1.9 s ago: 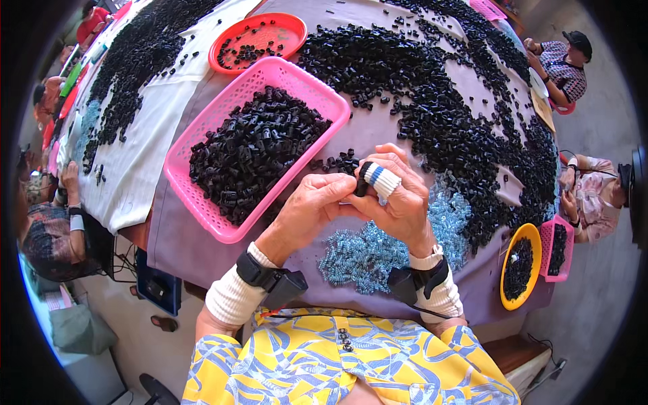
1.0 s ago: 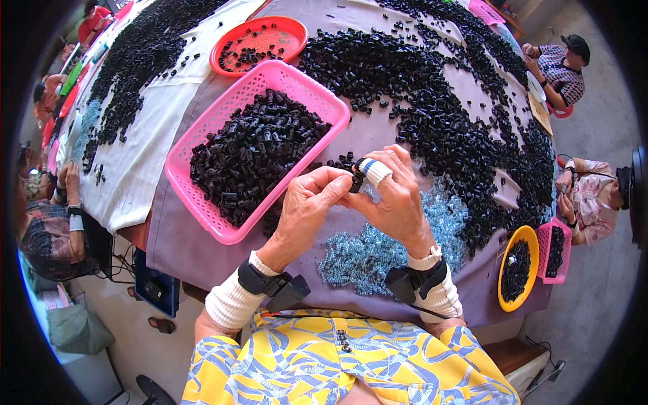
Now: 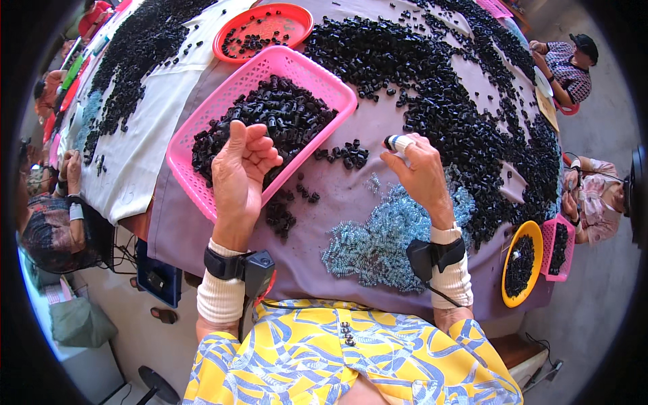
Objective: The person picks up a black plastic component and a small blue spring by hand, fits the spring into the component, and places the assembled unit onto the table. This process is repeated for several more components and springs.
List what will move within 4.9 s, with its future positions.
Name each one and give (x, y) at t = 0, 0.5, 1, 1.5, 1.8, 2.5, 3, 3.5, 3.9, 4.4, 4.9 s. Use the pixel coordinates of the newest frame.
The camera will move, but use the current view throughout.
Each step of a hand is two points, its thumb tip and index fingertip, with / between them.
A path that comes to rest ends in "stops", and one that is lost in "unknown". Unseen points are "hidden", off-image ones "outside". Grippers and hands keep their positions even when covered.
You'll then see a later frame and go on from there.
black plastic housing: hidden hidden hidden (347, 160) (348, 162) (345, 170) (348, 168) (357, 171) (357, 170) (325, 149) (303, 144)
small blue spring: hidden hidden hidden hidden hidden hidden hidden (364, 156) (355, 165) (323, 147) (302, 142)
left hand: (233, 127)/(262, 129) (307, 154)/(319, 155) (343, 173)/(345, 164) (349, 167)/(348, 161) (350, 172)/(348, 160) (348, 176)/(348, 166) (353, 177)/(353, 166) (361, 182)/(361, 171) (363, 181)/(362, 172) (330, 159)/(332, 146) (308, 151)/(310, 139)
right hand: (382, 158)/(390, 142) (352, 166)/(354, 165) (356, 171)/(361, 164) (400, 163)/(402, 159) (402, 169)/(403, 164) (368, 171)/(372, 166) (397, 173)/(400, 168) (374, 159)/(370, 148) (363, 165)/(359, 156) (373, 158)/(373, 150) (335, 161)/(327, 153)

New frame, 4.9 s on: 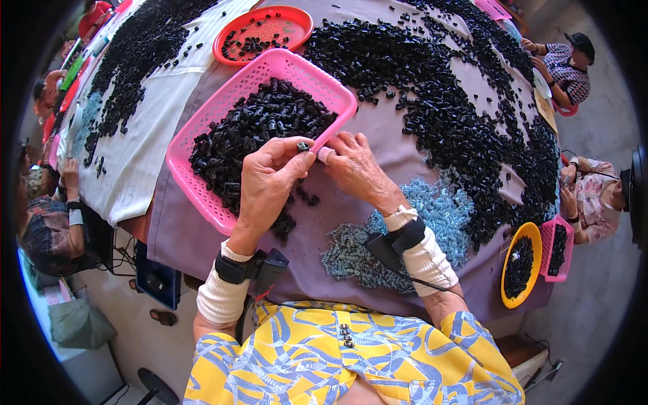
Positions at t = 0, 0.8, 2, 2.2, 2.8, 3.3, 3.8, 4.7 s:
black plastic housing: (303, 147) (289, 143) (309, 145) (315, 149) (332, 143) (338, 146) (349, 152) (351, 156)
small blue spring: (302, 145) (288, 141) (308, 143) (314, 147) (331, 141) (337, 144) (349, 150) (352, 154)
left hand: (307, 153)/(309, 142) (294, 150)/(297, 138) (315, 150)/(321, 144) (321, 153)/(326, 148) (336, 149)/(343, 141) (344, 151)/(349, 145) (348, 159)/(353, 147) (351, 164)/(354, 152)
right hand: (334, 163)/(325, 155) (310, 182)/(300, 173) (330, 160)/(334, 153) (331, 163)/(336, 156) (348, 162)/(356, 156) (354, 164)/(360, 158) (372, 158)/(378, 151) (372, 161)/(380, 160)

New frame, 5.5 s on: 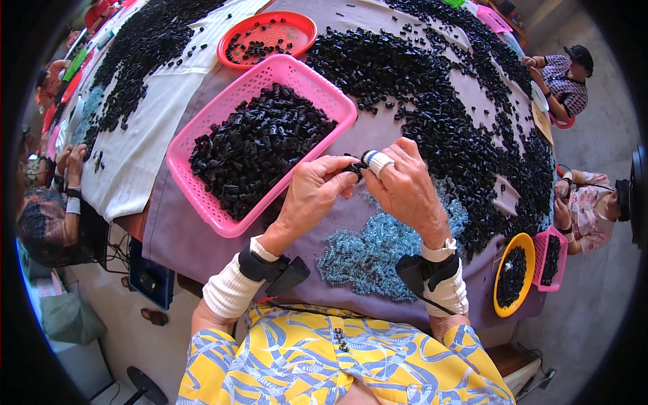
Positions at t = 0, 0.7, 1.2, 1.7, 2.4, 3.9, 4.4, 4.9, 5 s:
right hand: (367, 171)/(373, 171) (376, 173)/(376, 172) (370, 175)/(372, 175) (369, 172)/(374, 172) (370, 177)/(372, 175) (364, 176)/(368, 179) (348, 182)/(361, 172) stops

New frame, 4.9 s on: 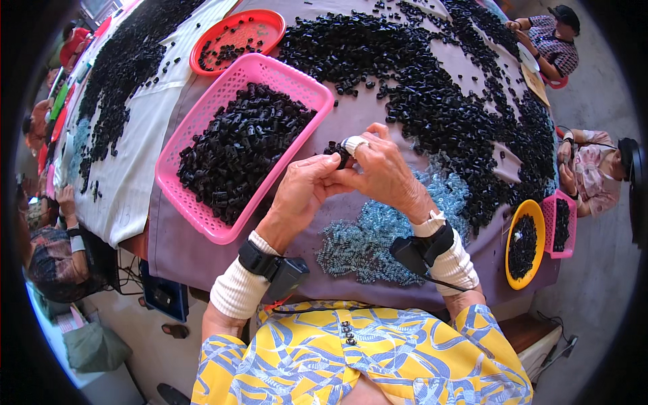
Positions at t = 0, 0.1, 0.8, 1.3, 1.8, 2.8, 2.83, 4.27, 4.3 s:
left hand: (329, 155)/(346, 160) (328, 156)/(346, 160) (328, 161)/(340, 165) (331, 155)/(349, 160) (316, 144)/(347, 160) (282, 148)/(301, 151) (286, 149)/(304, 152) (335, 172)/(333, 165) (335, 171)/(334, 165)
right hand: (338, 169)/(351, 160) (337, 168)/(351, 160) (339, 172)/(352, 168) (341, 168)/(354, 156) (335, 169)/(353, 151) (356, 156)/(355, 154) (356, 156)/(356, 154) (367, 185)/(368, 175) (368, 187)/(369, 178)

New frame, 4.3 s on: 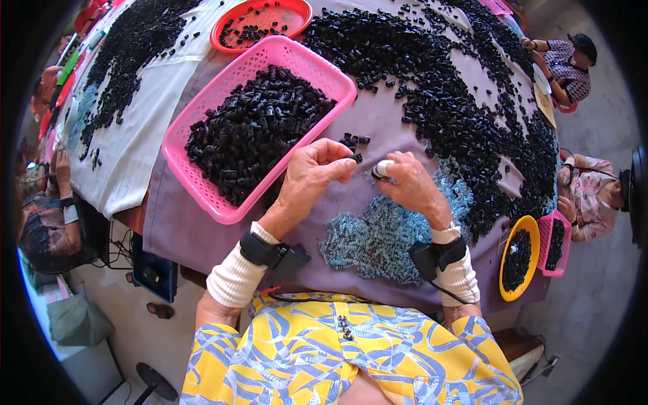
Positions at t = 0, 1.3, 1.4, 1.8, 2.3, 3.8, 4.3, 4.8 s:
black plastic housing: (356, 158) (349, 152) (344, 146) (329, 129) (349, 142) (341, 145) (347, 150) (348, 151)
small blue spring: hidden (351, 149) (345, 144) (329, 126) (349, 140) (341, 143) hidden hidden
left hand: (350, 162)/(349, 156) (350, 160)/(354, 146) (346, 152)/(350, 139) (327, 135)/(330, 124) (346, 148)/(351, 139) (345, 153)/(344, 141) (351, 158)/(350, 145) (349, 160)/(350, 148)
right hand: (378, 183)/(380, 174) (357, 150)/(358, 137) (354, 145)/(355, 131) (360, 159)/(367, 153) (357, 154)/(363, 141) (358, 162)/(367, 154) (357, 156)/(371, 147) (362, 157)/(372, 156)

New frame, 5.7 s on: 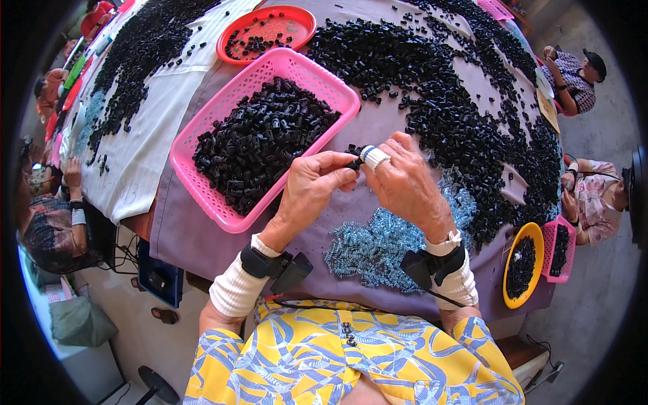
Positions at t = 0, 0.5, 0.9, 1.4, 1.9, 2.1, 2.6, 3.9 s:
black plastic housing: (353, 166) (356, 168) (359, 170) (362, 170) (362, 164) (360, 167) (362, 167) (368, 175)
black plastic cap: (359, 162) (362, 165) (364, 168) (367, 168) (366, 162) (363, 165) (364, 165) (371, 169)
left hand: (351, 173)/(355, 160) (353, 174)/(358, 163) (354, 177)/(359, 167) (358, 176)/(363, 166) (353, 170)/(359, 155) (356, 170)/(360, 164) (353, 165)/(361, 168) (360, 167)/(371, 175)
right hand: (367, 169)/(373, 170) (372, 177)/(374, 174) (372, 181)/(374, 176) (371, 180)/(375, 177) (371, 172)/(374, 171) (362, 179)/(370, 173) (352, 176)/(366, 166) (367, 178)/(379, 174)

